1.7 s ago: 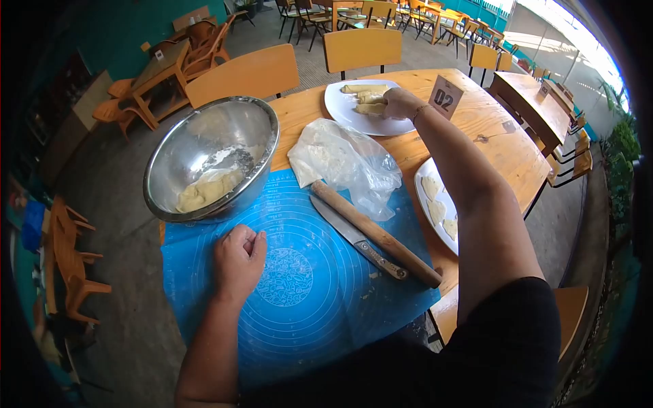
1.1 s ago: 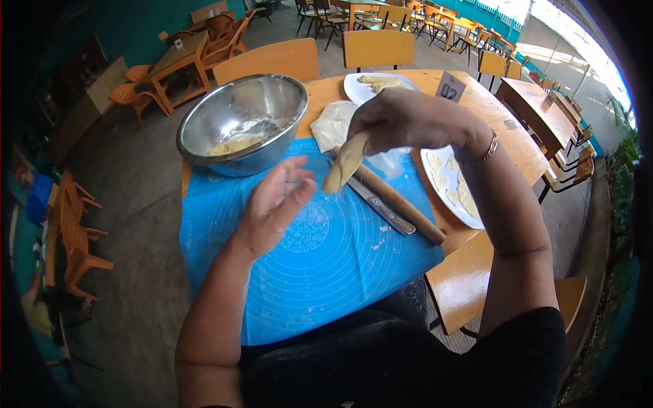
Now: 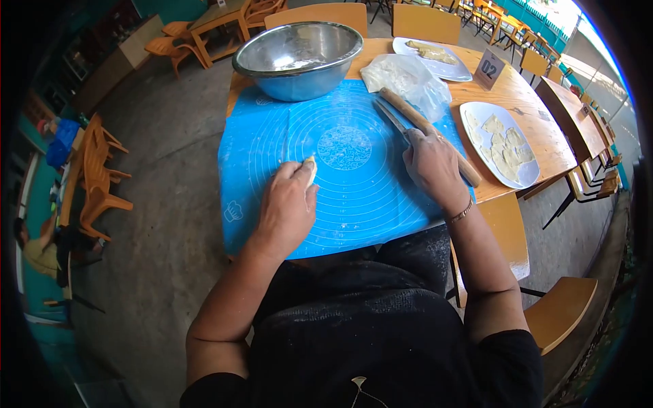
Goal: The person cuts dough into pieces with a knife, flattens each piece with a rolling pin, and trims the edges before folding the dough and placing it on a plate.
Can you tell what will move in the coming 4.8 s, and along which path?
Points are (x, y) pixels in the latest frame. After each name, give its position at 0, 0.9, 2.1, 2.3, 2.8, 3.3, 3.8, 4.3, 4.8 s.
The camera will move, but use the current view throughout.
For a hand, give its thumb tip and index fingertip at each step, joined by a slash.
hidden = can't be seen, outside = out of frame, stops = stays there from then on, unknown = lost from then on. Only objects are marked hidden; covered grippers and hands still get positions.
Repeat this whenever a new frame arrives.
kitchen knife: (402, 131) (336, 186) (341, 175) (349, 171) (333, 188) (333, 189) (352, 172) (330, 194) (333, 196)
rolled dough log: (309, 171) (311, 171) (314, 173) (308, 174) (311, 178) (311, 177) (306, 183) (304, 187) (304, 189)
left hand: (314, 182)/(313, 157) (312, 177)/(313, 163) (313, 175)/(311, 164) (308, 173)/(304, 162) (310, 177)/(307, 168) (310, 176)/(307, 169) (308, 181)/(303, 173) stops
right hand: (411, 146)/(412, 136) (362, 222)/(349, 179) (372, 199)/(353, 163) (376, 203)/(362, 161) (363, 222)/(346, 182) (365, 217)/(347, 182) (379, 208)/(358, 165) (359, 231)/(342, 189) (367, 226)/(346, 189)

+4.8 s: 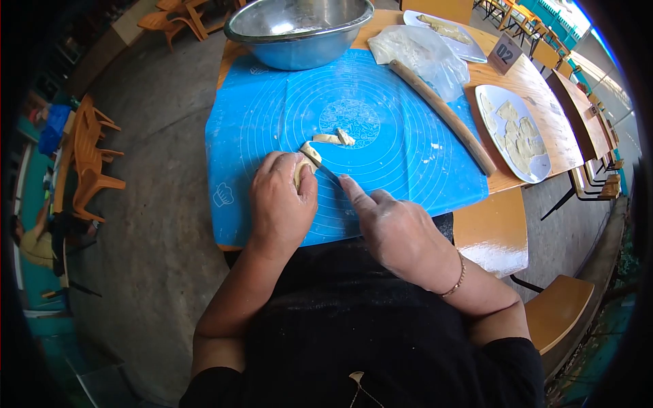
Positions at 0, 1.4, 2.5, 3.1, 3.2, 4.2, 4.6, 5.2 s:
kitchen knife: (335, 178) (357, 175) (343, 193) (319, 199) (317, 198) (325, 198) (339, 201) (334, 212)
rolled dough log: (302, 170) (299, 181) (295, 189) (292, 197) (292, 198) (291, 195) (246, 180) (297, 193)
left hand: (306, 164)/(299, 155) (308, 182)/(296, 167) (301, 189)/(291, 172) (298, 191)/(290, 180) (298, 193)/(289, 180) (295, 195)/(286, 179) (248, 178)/(240, 165) (299, 191)/(291, 181)
right hand: (373, 215)/(351, 172) (381, 214)/(370, 166) (378, 230)/(359, 185) (360, 238)/(337, 194) (356, 236)/(330, 190) (361, 226)/(339, 187) (376, 227)/(355, 188) (368, 250)/(356, 207)

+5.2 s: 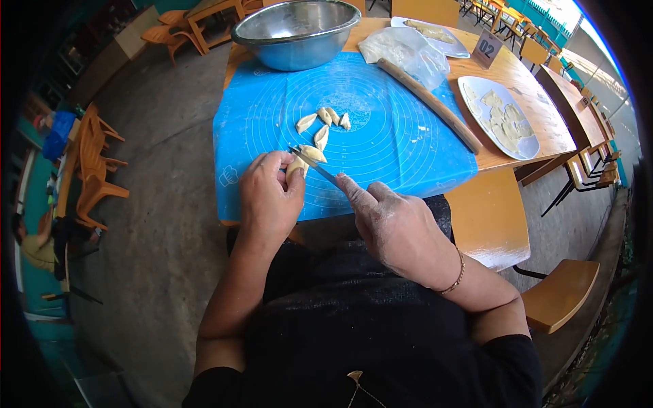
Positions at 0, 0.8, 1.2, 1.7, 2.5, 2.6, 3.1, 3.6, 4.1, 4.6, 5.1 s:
kitchen knife: (330, 176) (315, 169) (322, 160) (313, 171) (325, 177) (319, 175) (320, 185) (336, 188) (331, 183) (325, 189) (378, 134)
rolled dough log: (296, 168) (297, 173) (276, 164) (292, 170) (294, 174) (296, 175) (297, 179) (279, 178) (278, 177) (285, 185) hidden
left hand: (298, 166)/(291, 157) (303, 168)/(295, 159) (285, 161)/(273, 151) (297, 169)/(287, 159) (290, 176)/(284, 168) (291, 176)/(286, 168) (300, 177)/(292, 170) (279, 176)/(273, 166) (282, 180)/(273, 172) (289, 180)/(284, 173) (320, 167)/(288, 140)
right hand: (363, 213)/(349, 172) (351, 200)/(330, 164) (350, 192)/(331, 155) (349, 205)/(330, 165) (357, 204)/(336, 164) (356, 211)/(334, 170) (362, 216)/(336, 177) (366, 200)/(347, 174) (359, 207)/(342, 175) (359, 210)/(339, 176) (401, 149)/(389, 121)

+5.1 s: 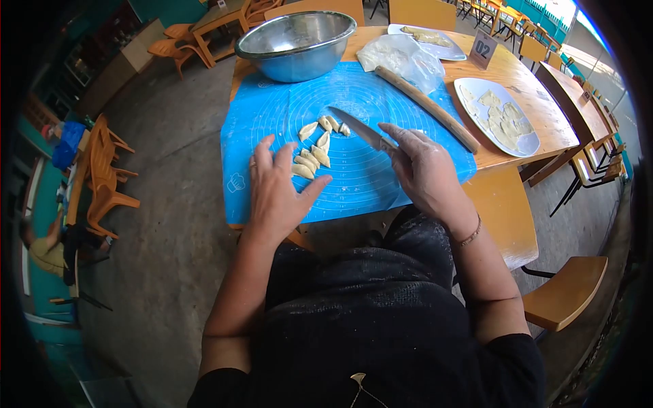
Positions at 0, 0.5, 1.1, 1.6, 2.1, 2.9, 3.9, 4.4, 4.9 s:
kitchen knife: (373, 138) (374, 110) (377, 112) (379, 112) stops
bunch of cut dough slices: (307, 162) (303, 151) (293, 115) hidden hidden (293, 109) stops
left hand: (321, 172)/(290, 147) (309, 158)/(297, 140) (287, 112)/(285, 113) (314, 116)/(309, 103) (322, 118)/(319, 110) (320, 116)/(316, 112) (322, 116)/(314, 119) (293, 89)/(276, 60) (299, 101)/(299, 94)
right hand: (396, 151)/(383, 125) (390, 117)/(382, 109) (393, 120)/(390, 111) (394, 122)/(394, 107) (435, 116)/(437, 96) (516, 160)/(523, 151) (488, 214)/(493, 208) (501, 205)/(504, 202) (492, 190)/(498, 186)

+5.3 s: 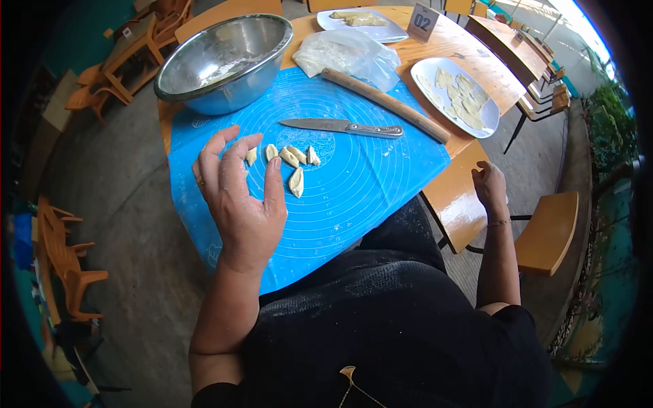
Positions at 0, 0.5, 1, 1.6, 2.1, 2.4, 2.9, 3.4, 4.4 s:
kitchen knife: (343, 126) (343, 126) (362, 129) (375, 122) (390, 80) stops
wooden rolling pin: (388, 102) (388, 102) (390, 105) (398, 84) (334, 125) (327, 95) (348, 119) (380, 118) (351, 147)
oval dough slice: (271, 153) (271, 153) (271, 153) (271, 153) (271, 153) (273, 154) (330, 184) (351, 148) hidden
left hand: (276, 159)/(258, 137) (308, 148)/(302, 132) (350, 137)/(359, 121) (361, 122)/(367, 113) (266, 148)/(264, 135) (268, 155)/(261, 144) (334, 187)/(322, 176) (352, 149)/(344, 137) (340, 116)/(304, 80)
right hand: (473, 169)/(479, 161) (490, 167)/(493, 160) (446, 118)/(447, 114) (439, 106)/(429, 89) (377, 147)/(379, 136) (358, 115)/(364, 109) (376, 157)/(381, 161) (408, 155)/(408, 153) (403, 154)/(400, 136)

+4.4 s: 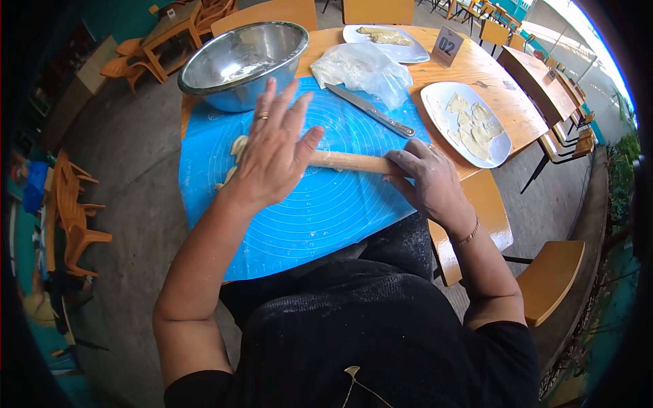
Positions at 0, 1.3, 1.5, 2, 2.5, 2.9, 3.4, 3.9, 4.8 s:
wooden rolling pin: (347, 161) (349, 137) (348, 134) (349, 126) (354, 140) (352, 142) (354, 158) (358, 177) (365, 232)
left hand: (325, 129)/(301, 91) (316, 121)/(298, 97) (311, 116)/(299, 94) (322, 135)/(313, 120) (320, 152)/(315, 136) (332, 119)/(333, 102) (335, 127)/(313, 102) (337, 166)/(320, 130) (320, 231)/(333, 208)
right hand: (391, 174)/(391, 156) (357, 115)/(368, 107) (358, 107)/(365, 101) (357, 86)/(361, 96) (360, 116)/(374, 115) (341, 101)/(355, 97) (343, 131)/(360, 101) (352, 166)/(374, 126) (407, 219)/(393, 203)

